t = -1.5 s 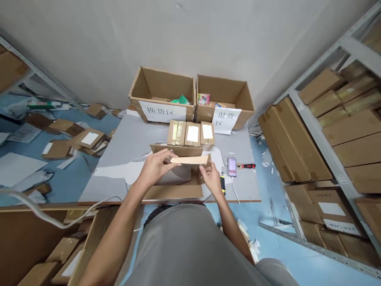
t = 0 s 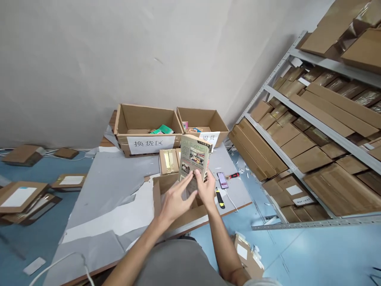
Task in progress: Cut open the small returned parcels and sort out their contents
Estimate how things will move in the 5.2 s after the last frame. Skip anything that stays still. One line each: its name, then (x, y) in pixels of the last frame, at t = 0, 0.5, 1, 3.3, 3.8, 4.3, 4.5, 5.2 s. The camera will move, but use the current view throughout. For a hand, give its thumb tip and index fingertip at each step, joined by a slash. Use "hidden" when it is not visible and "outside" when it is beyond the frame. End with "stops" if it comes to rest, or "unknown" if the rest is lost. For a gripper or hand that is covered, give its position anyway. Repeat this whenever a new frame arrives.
open cardboard box with foam wrap: (176, 200) (176, 200) (176, 200) hidden (230, 253) outside outside hidden
pink-covered book: (194, 160) (191, 174) (190, 163) hidden hidden hidden hidden (193, 129)
left hand: (195, 189)/(192, 172) (184, 180)/(189, 174) (209, 174)/(203, 168) unknown
right hand: (194, 170)/(193, 171) (207, 171)/(200, 170) (201, 174)/(200, 165) unknown

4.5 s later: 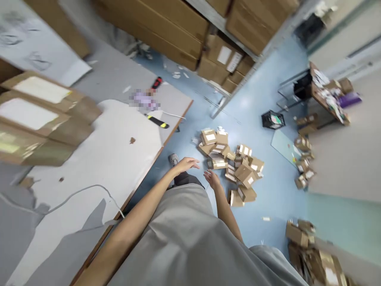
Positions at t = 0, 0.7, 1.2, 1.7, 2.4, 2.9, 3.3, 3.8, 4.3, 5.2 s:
small parcel with white label: (54, 97) (54, 97) (61, 99) (125, 112) (119, 165) (121, 163) (119, 162) (113, 160) (117, 158) (122, 145)
left hand: (201, 162)/(199, 164) (99, 157)/(100, 155) (96, 161)/(99, 162) (100, 155)/(98, 155) (120, 180)/(98, 180) (114, 180)/(108, 180) (101, 179)/(112, 182) (113, 181)/(110, 183) (97, 179)/(101, 179) (110, 151)/(109, 147)
right hand: (208, 166)/(207, 170) (79, 115)/(83, 104) (66, 114)/(64, 98) (138, 122)/(130, 106) (135, 154)/(104, 146) (132, 155)/(130, 147) (128, 147)/(132, 146) (131, 149)/(133, 147) (121, 140)/(125, 140) (137, 125)/(140, 128)

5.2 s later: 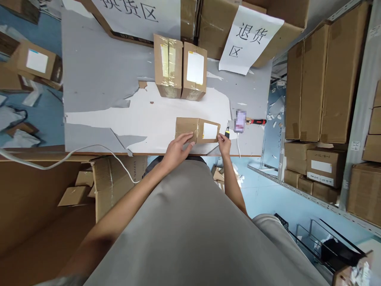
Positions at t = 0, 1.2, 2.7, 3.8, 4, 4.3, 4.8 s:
small parcel with white label: (198, 131) (177, 128) (178, 132) (179, 130) (181, 129) (183, 130) (185, 129)
small parcel with wide white label: (195, 71) (195, 71) (193, 71) (219, 75) stops
small parcel with yellowish tape: (168, 66) (168, 66) (167, 67) (197, 70) stops
black and yellow utility knife: (227, 133) (227, 133) (227, 133) (226, 132) (219, 127) (192, 127) (167, 133)
left hand: (194, 142)/(196, 136) (161, 134)/(157, 133) (161, 81)/(157, 80) (164, 128)/(155, 119) (165, 131)/(162, 124) (168, 136)/(166, 128) (168, 136)/(168, 127)
right hand: (218, 133)/(216, 134) (196, 128)/(195, 128) (195, 84)/(198, 81) (224, 137)/(227, 130) (217, 131)/(220, 122) (194, 128)/(192, 124) (177, 134)/(173, 130)

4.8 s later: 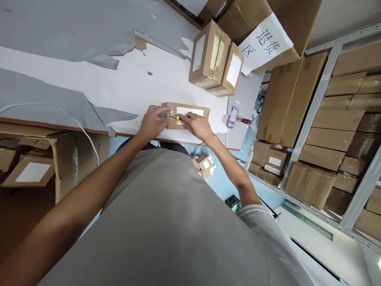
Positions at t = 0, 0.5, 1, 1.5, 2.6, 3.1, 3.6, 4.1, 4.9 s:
small parcel with white label: (186, 116) (186, 117) (186, 116) (183, 115) (177, 113) (207, 121) (210, 123) stops
black and yellow utility knife: (180, 119) (178, 119) (179, 116) (213, 119) (206, 125) (227, 125) (225, 128) (209, 131) (207, 139)
left hand: (170, 121)/(170, 110) (170, 122)/(171, 111) (171, 120)/(170, 109) (167, 118)/(164, 107) (156, 116)/(148, 107) (192, 126)/(188, 121) (207, 118)/(201, 116) (210, 118)/(202, 117) (204, 119)/(201, 118)
right hand: (184, 121)/(177, 115) (189, 121)/(178, 115) (186, 116)/(176, 113) (217, 120)/(210, 118) (205, 115)/(197, 117) (227, 126)/(220, 120) (223, 130)/(219, 121) (207, 133)/(204, 126) (211, 146)/(205, 144)

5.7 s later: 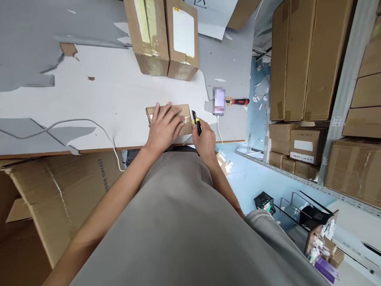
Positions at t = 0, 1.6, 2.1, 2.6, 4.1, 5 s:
small parcel with white label: (170, 120) (169, 120) (166, 122) (143, 130) (172, 124) (173, 124)
black and yellow utility knife: (197, 123) (190, 120) (195, 135) (181, 126) (157, 126) (208, 119)
left hand: (193, 129)/(191, 118) (185, 123)/(186, 118) (180, 124)/(180, 117) (119, 140)/(120, 130) (155, 129)/(152, 122) (155, 128)/(152, 122)
right hand: (195, 125)/(193, 119) (193, 128)/(192, 121) (196, 139)/(196, 133) (174, 115)/(179, 124) (163, 128)/(159, 126) (212, 120)/(206, 121)

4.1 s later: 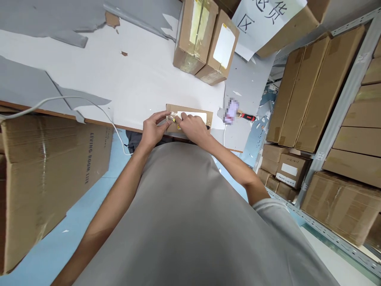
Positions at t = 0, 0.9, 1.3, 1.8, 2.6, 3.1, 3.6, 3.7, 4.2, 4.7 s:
small parcel with white label: (189, 120) (189, 121) (177, 119) (189, 120) (194, 120) (194, 119) (193, 120) (193, 121) (183, 116) (175, 114)
black and yellow utility knife: (177, 118) (221, 125) (211, 125) (212, 120) (185, 127) (181, 125) (181, 138) (187, 138) (205, 126) (200, 123)
left hand: (173, 121)/(171, 113) (174, 119)/(170, 113) (155, 116)/(150, 110) (172, 123)/(169, 116) (179, 109)/(177, 107) (180, 110)/(179, 108) (178, 111)/(180, 110) (177, 110)/(179, 109) (174, 107)/(167, 99) (173, 111)/(162, 96)
right hand: (184, 121)/(178, 119) (225, 127)/(218, 126) (209, 125)/(205, 121) (211, 119)/(206, 114) (184, 128)/(182, 123) (180, 129)/(179, 126) (183, 144)/(182, 145) (187, 138)/(186, 137) (202, 128)/(202, 127) (198, 124)/(197, 122)

